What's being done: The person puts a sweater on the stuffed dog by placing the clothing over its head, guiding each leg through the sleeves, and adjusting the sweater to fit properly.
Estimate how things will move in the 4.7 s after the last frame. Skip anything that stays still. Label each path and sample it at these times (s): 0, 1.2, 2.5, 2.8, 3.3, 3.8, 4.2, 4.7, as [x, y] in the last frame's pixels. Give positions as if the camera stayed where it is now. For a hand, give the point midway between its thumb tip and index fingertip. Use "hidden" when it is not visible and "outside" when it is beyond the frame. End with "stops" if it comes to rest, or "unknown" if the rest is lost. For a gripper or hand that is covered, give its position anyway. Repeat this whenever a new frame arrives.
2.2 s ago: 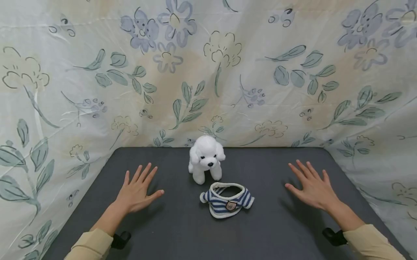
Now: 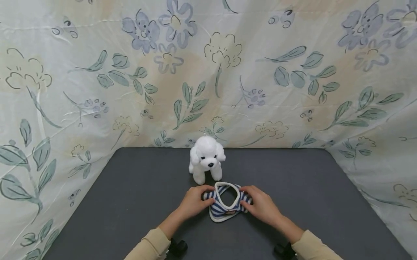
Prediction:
blue and white striped sweater: [227, 204] [226, 196] [211, 156] [208, 146] [205, 140] [204, 143] stops
left hand: [216, 195] [210, 189] [192, 152] [189, 140] [187, 132] [186, 137] [186, 141] [184, 140]
right hand: [242, 198] [245, 189] [233, 143] [229, 135] [223, 128] [221, 131] stops

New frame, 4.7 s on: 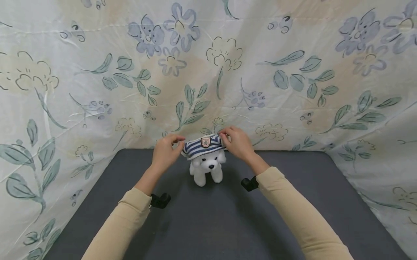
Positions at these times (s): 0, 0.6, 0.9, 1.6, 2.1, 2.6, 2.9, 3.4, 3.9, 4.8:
blue and white striped sweater: [204, 147] [204, 146] [204, 145] [206, 151] [208, 161] [208, 166] [208, 168] [209, 172] [208, 166] [208, 167]
left hand: [186, 141] [191, 153] [197, 157] [202, 162] [205, 173] [205, 179] [204, 180] [204, 182] [204, 177] [205, 149]
right hand: [222, 135] [220, 147] [216, 151] [222, 157] [224, 169] [224, 173] [223, 173] [223, 177] [223, 170] [213, 148]

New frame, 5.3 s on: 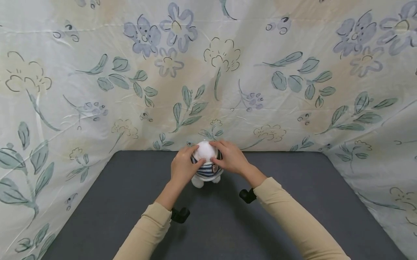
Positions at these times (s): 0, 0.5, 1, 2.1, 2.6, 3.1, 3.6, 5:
blue and white striped sweater: [207, 170] [206, 171] [206, 171] [206, 173] [205, 174] [205, 176] stops
right hand: [211, 151] [211, 153] [211, 154] [213, 156] [213, 156] [215, 159] stops

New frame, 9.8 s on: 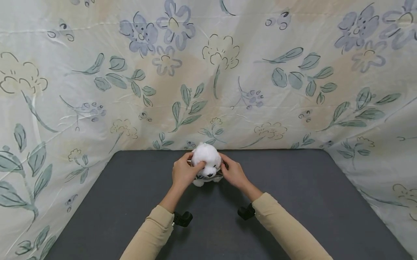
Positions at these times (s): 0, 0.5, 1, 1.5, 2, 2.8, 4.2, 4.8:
left hand: [201, 158] [201, 158] [201, 158] [201, 160] [196, 166] [192, 166] [199, 164] [200, 170]
right hand: [220, 158] [221, 162] [217, 152] [210, 155] [210, 156] [210, 156] [216, 162] [215, 167]

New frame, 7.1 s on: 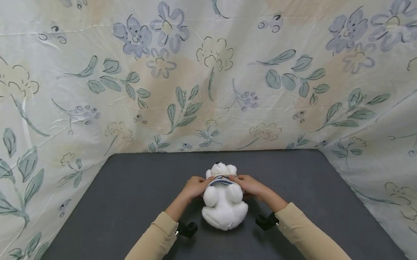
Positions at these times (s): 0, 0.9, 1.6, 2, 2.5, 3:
left hand: [214, 184] [221, 182] [219, 177] [219, 177] [219, 180] [219, 186]

